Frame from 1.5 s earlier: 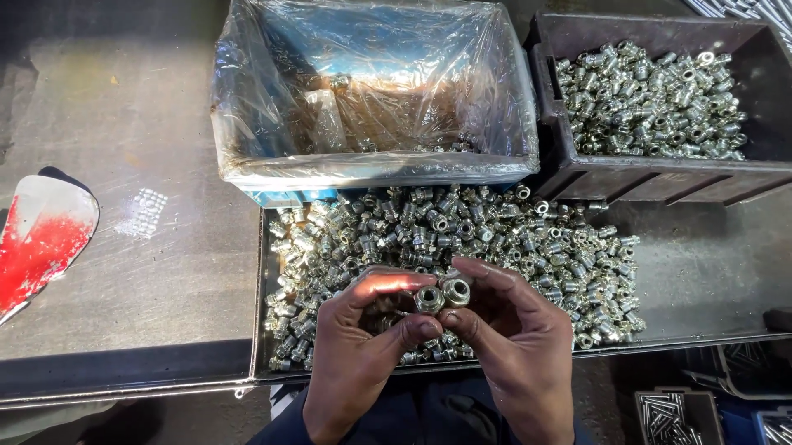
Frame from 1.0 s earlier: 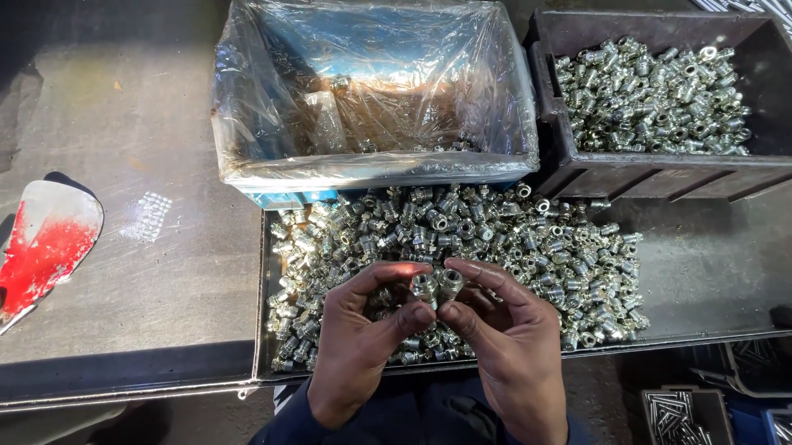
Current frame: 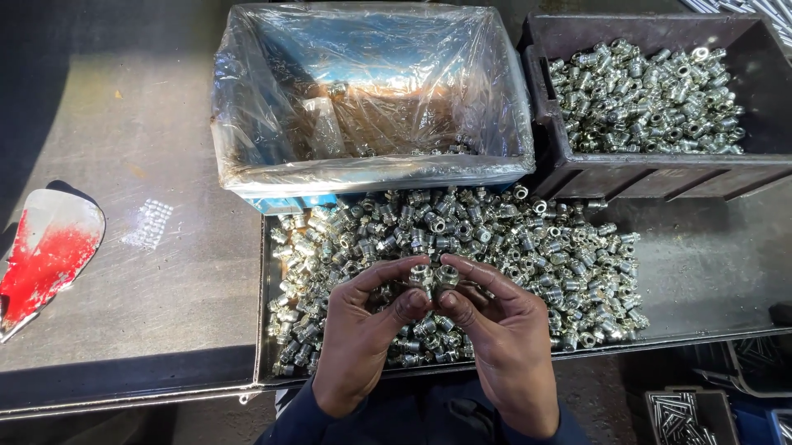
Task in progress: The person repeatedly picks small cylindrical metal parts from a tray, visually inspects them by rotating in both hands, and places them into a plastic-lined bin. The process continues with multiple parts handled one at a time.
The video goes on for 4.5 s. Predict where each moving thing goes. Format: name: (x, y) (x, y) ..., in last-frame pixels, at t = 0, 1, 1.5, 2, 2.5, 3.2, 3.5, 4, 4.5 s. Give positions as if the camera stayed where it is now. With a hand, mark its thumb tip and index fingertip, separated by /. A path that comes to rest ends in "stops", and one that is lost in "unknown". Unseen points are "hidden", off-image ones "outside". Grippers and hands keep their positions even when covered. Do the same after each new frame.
small silver metal fitting: (447, 277) (444, 276) (403, 268) (440, 267) (442, 285) (444, 284) (441, 281) (430, 281) (434, 285)
small silver metal fitting: (421, 278) (419, 280) (368, 268) (413, 273) (416, 299) (419, 286) (416, 283) (405, 282) (410, 286)
left hand: (429, 297)/(427, 262) (415, 286)/(427, 258) (353, 250)/(373, 238) (424, 292)/(420, 243) (436, 325)/(421, 283) (417, 302)/(419, 267) (409, 295)/(413, 265) stops
right hand: (444, 299)/(449, 260) (447, 297)/(448, 258) (403, 300)/(401, 258) (433, 290)/(443, 252) (433, 307)/(442, 267) (449, 303)/(447, 264) (448, 300)/(445, 261) (431, 303)/(432, 264) (444, 300)/(440, 265)

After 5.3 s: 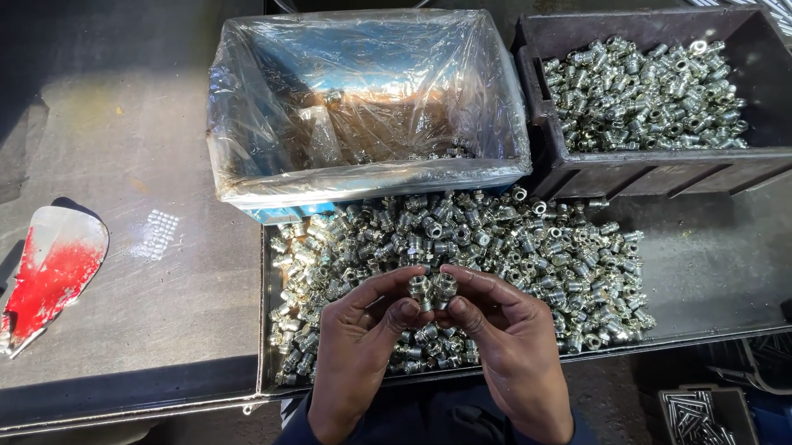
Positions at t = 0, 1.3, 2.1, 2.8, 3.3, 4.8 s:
small silver metal fitting: (442, 288) (463, 276) (474, 293) (442, 297) hidden (438, 279)
left hand: (420, 305)/(424, 270) (362, 188)/(376, 160) (353, 175)/(349, 181) (294, 74)/(295, 102) (433, 273)/(436, 278) (424, 293)/(423, 264)
right hand: (453, 304)/(447, 269) (482, 273)/(467, 262) (493, 287)/(475, 276) (456, 289)/(438, 280) (424, 291)/(413, 258) (441, 296)/(443, 261)

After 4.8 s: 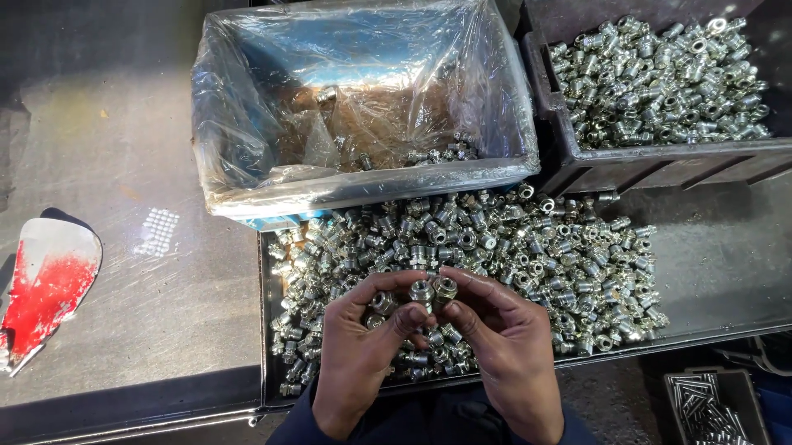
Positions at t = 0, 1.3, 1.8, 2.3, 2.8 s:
small silver metal fitting: (443, 290) (444, 296) (440, 297) (429, 259) (443, 280)
small silver metal fitting: (421, 294) (422, 299) (418, 300) (389, 253) (406, 281)
small silver metal fitting: (382, 302) (375, 313) (376, 310) (385, 285) (382, 308)
left hand: (429, 311)/(427, 277) (416, 312)/(418, 282) (417, 315)/(417, 286) (369, 260)/(382, 239) (428, 299)/(426, 261)
right hand: (446, 310)/(448, 270) (451, 315)/(447, 273) (438, 322)/(435, 278) (431, 295)/(446, 234) (442, 300)/(445, 266)

